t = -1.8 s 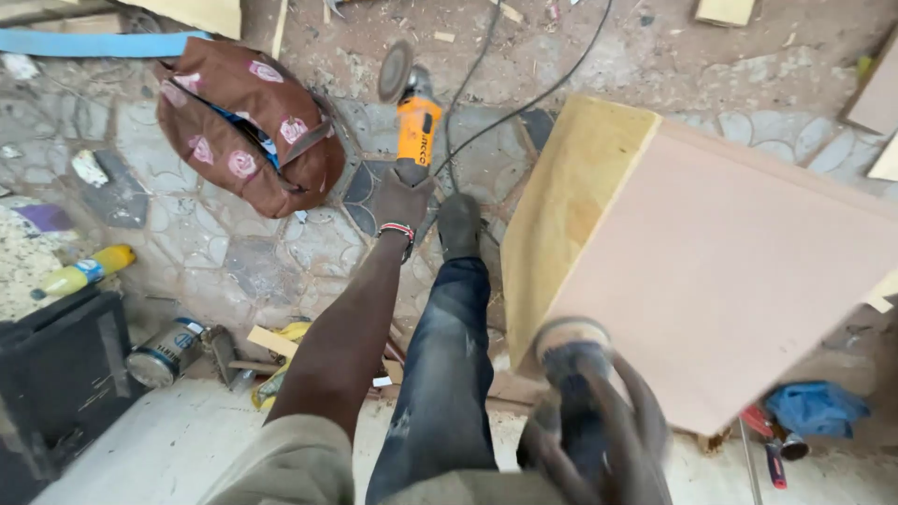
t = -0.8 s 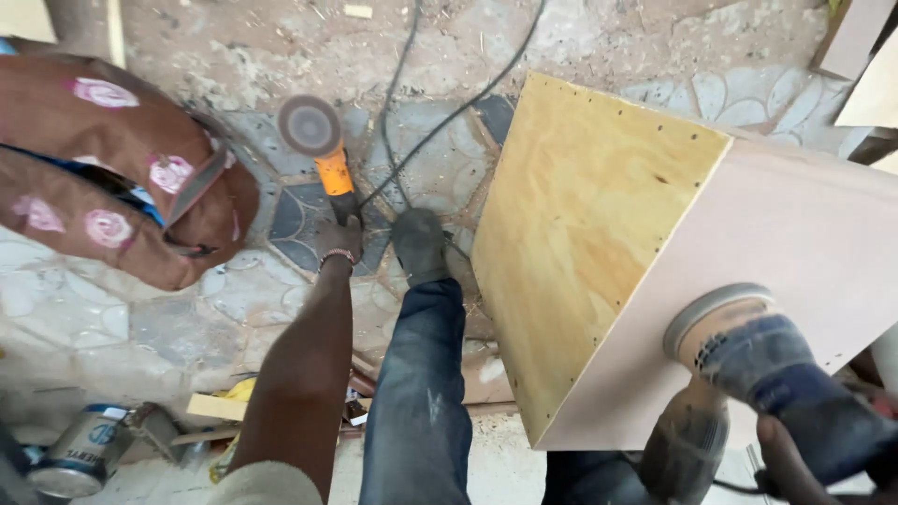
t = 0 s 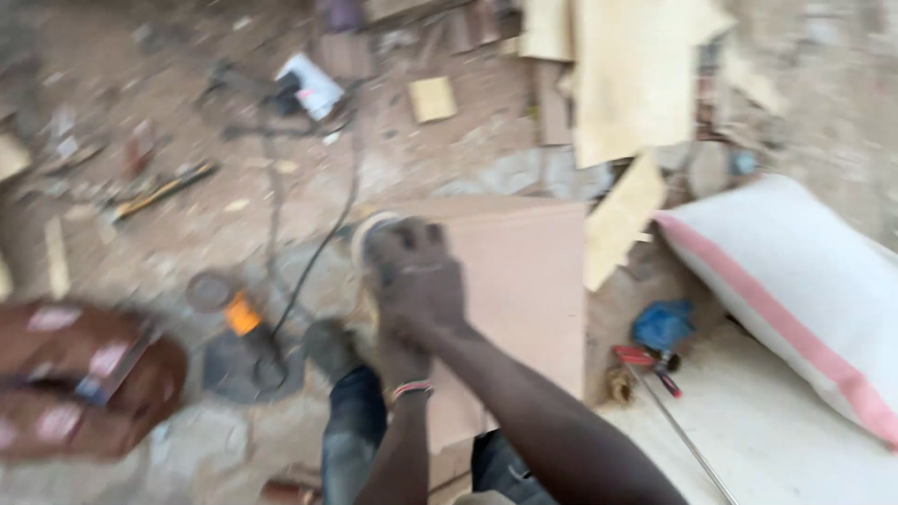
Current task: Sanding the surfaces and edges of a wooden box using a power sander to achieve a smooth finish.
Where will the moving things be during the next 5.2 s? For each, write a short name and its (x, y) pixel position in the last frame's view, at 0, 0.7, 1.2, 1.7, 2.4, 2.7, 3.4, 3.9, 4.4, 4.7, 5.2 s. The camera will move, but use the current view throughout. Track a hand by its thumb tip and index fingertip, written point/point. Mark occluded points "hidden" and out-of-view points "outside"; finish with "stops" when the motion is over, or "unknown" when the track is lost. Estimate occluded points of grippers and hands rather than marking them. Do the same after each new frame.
blue corded orbital sander: (393, 252) (579, 219) (528, 199) (480, 201) (428, 222) (466, 258) (438, 237) (449, 205) (444, 224) (526, 217) (552, 213)
left hand: (396, 318)/(396, 309) (416, 303)/(403, 305) (507, 326)/(480, 297) (457, 415)/(448, 428) (414, 313)/(404, 309) (415, 317)/(408, 313) (415, 320)/(404, 313) (413, 324)/(401, 316) (404, 324)/(395, 317) (397, 326)/(393, 321) (395, 329)/(391, 324)
right hand: (386, 281)/(378, 242) (589, 199)/(611, 192) (518, 186)/(534, 166) (468, 191)/(480, 166) (429, 216)/(438, 202) (463, 258)/(471, 249) (439, 234)/(447, 227) (445, 198)/(457, 191) (453, 224)/(454, 214) (532, 214)/(540, 207) (560, 207)/(569, 198)

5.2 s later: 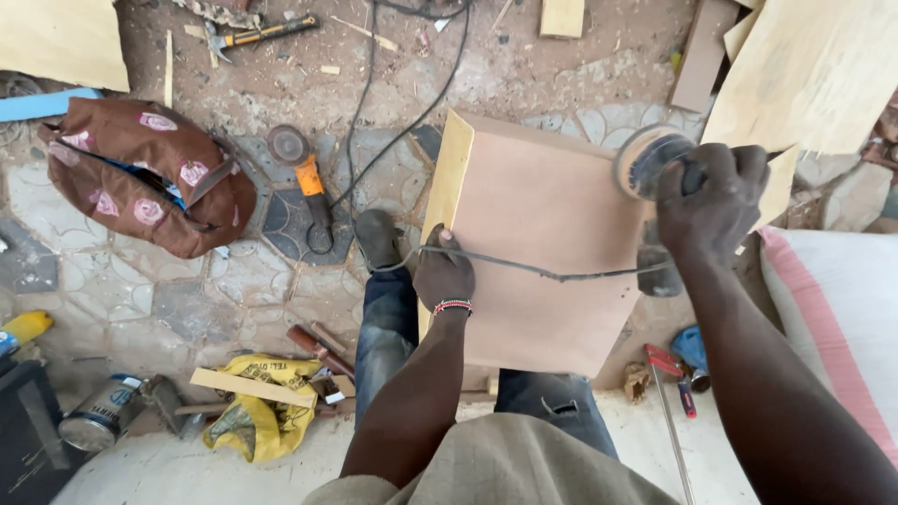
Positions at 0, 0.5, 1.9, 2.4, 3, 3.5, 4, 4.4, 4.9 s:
blue corded orbital sander: (665, 171) (535, 145) (715, 187) (586, 161) (541, 164) (549, 183) (563, 181) (552, 183) (560, 214)
left hand: (446, 232)/(443, 227) (451, 233)/(449, 225) (577, 211)/(564, 145) (489, 189)/(443, 146) (555, 182)/(549, 122) (559, 211)/(551, 145) (568, 203)/(562, 138) (560, 190)/(544, 145) (577, 212)/(561, 169)
right hand: (678, 167)/(694, 161) (528, 145)/(537, 138) (729, 178)/(739, 178) (584, 158)/(589, 147) (521, 152)/(532, 144) (534, 152)/(556, 161) (557, 129)/(564, 148) (545, 144)/(543, 148) (559, 174)/(554, 176)

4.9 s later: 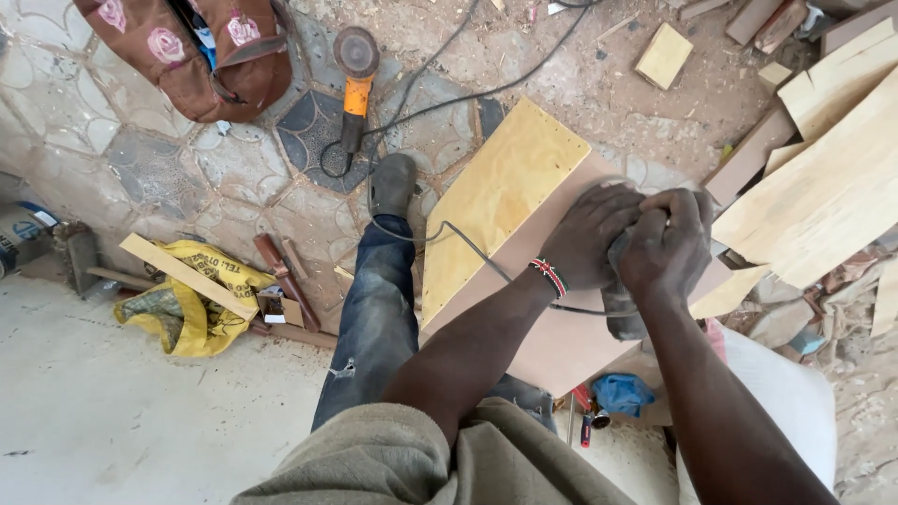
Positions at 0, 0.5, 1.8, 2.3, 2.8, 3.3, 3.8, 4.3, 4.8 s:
blue corded orbital sander: (627, 245) (600, 187) (744, 298) (705, 257) (615, 151) (712, 208) (762, 311) (741, 256) (608, 142)
left hand: (633, 247)/(646, 203) (604, 205)/(604, 163) (729, 304)/(775, 272) (677, 280)/(719, 233) (618, 172)/(620, 122) (700, 230)/(720, 177) (732, 321)/(780, 284) (718, 273)/(761, 227) (627, 148)/(623, 116)
right hand: (657, 210)/(648, 209) (619, 164)/(610, 164) (800, 288)/(786, 280) (739, 238)/(733, 238) (622, 124)/(628, 126) (734, 177)/(728, 181) (804, 294)/(802, 294) (782, 239)/(784, 241) (618, 112)/(621, 116)

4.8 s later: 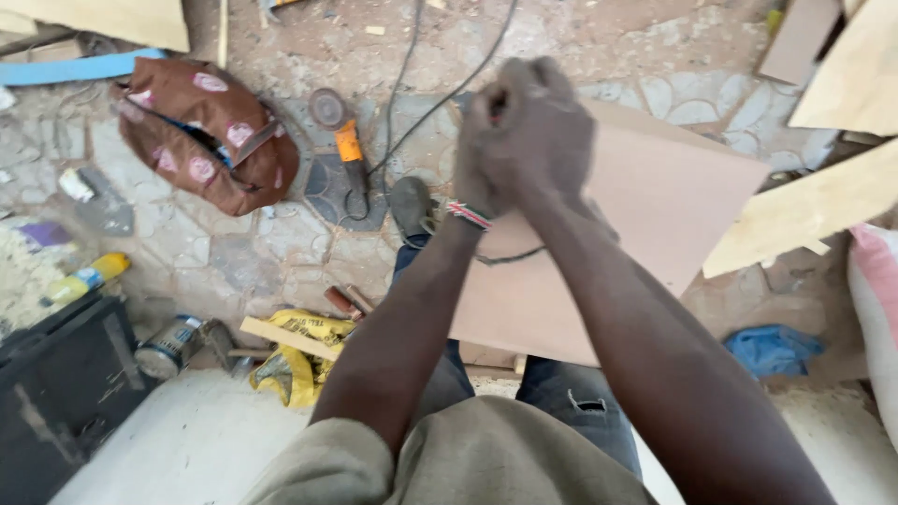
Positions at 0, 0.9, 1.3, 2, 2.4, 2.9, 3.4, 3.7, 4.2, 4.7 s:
blue corded orbital sander: (508, 129) (815, 223) (767, 203) (514, 149) (487, 286) (543, 152) (762, 231) (701, 333) (731, 286) (671, 317)
left hand: (536, 124)/(523, 95) (791, 239)/(848, 179) (742, 229)/(786, 160) (532, 151)/(514, 110) (492, 277)/(483, 257) (558, 180)/(543, 118) (737, 254)/(785, 192) (692, 342)/(719, 305) (703, 297)/(743, 250) (663, 330)/(677, 290)
right hand: (489, 103)/(500, 103) (869, 184)/(873, 187) (812, 165)/(815, 167) (495, 123)/(508, 134) (462, 275)/(473, 270) (524, 130)/(537, 135) (803, 199)/(804, 202) (722, 313)/(722, 315) (774, 254)/(769, 257) (682, 296)/(682, 297)

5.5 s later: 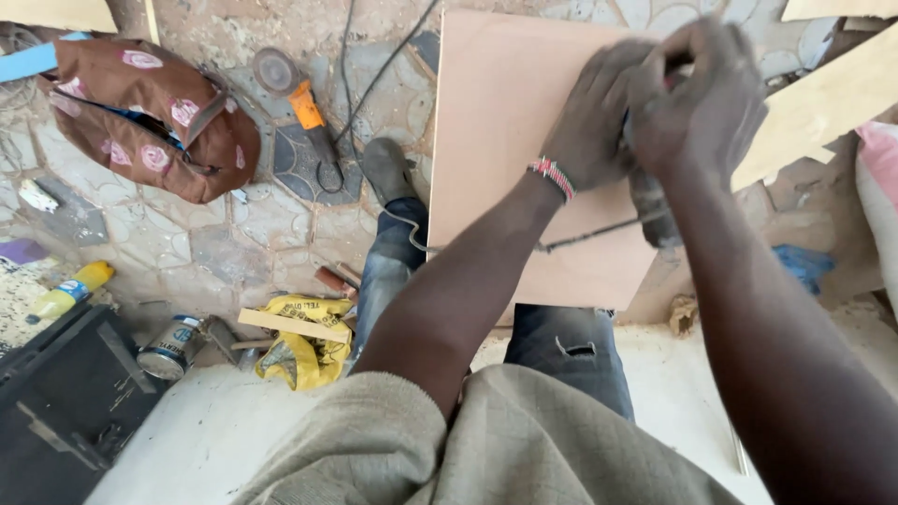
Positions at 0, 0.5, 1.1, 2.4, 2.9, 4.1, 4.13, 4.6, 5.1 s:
blue corded orbital sander: (648, 109) (555, 270) (588, 91) (458, 47) (767, 102) (544, 187) (562, 186) (657, 187) (732, 326)
left hand: (649, 138)/(659, 62) (574, 279)/(560, 248) (590, 132)/(588, 53) (462, 70)/(447, 48) (747, 115)/(783, 39) (553, 200)/(570, 155) (558, 198)/(584, 150) (652, 70)/(693, 12) unknown
right hand: (662, 63)/(667, 71) (548, 262)/(547, 259) (582, 52)/(582, 54) (406, 2)/outside (812, 26)/(820, 37) (508, 211)/(534, 168) (527, 210)/(555, 172) (625, 219)/(646, 177) (766, 358)/(788, 348)

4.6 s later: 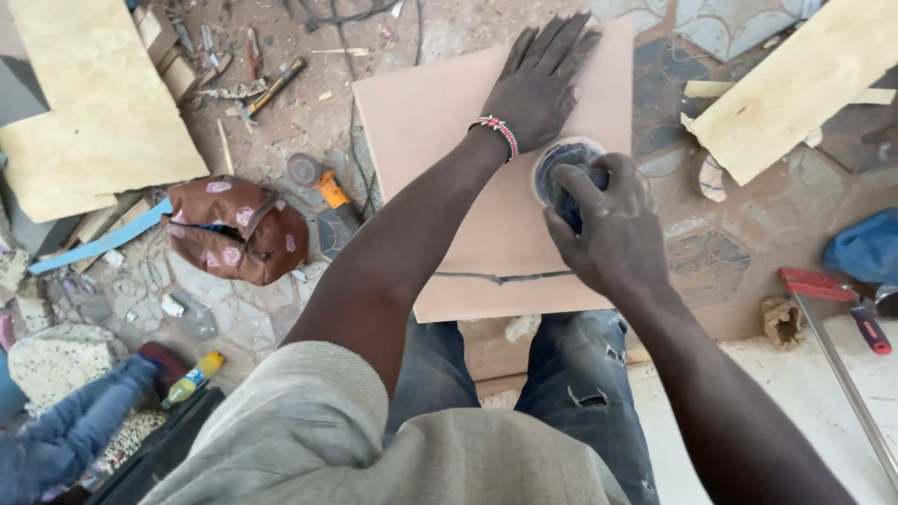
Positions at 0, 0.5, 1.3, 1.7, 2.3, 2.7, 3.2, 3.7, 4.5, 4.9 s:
blue corded orbital sander: (575, 185) (734, 315) (714, 377) (727, 363) (698, 404) (598, 414) (616, 373) (615, 365) (492, 349) (481, 352)
right hand: (556, 220)/(562, 178) (781, 346)/(812, 331) (781, 393)/(757, 370) (771, 358)/(778, 348) (747, 411)/(767, 402) (628, 417)/(660, 415) (637, 405)/(642, 402) (636, 386)/(639, 373) (510, 378)/(517, 361) (500, 379)/(507, 361)

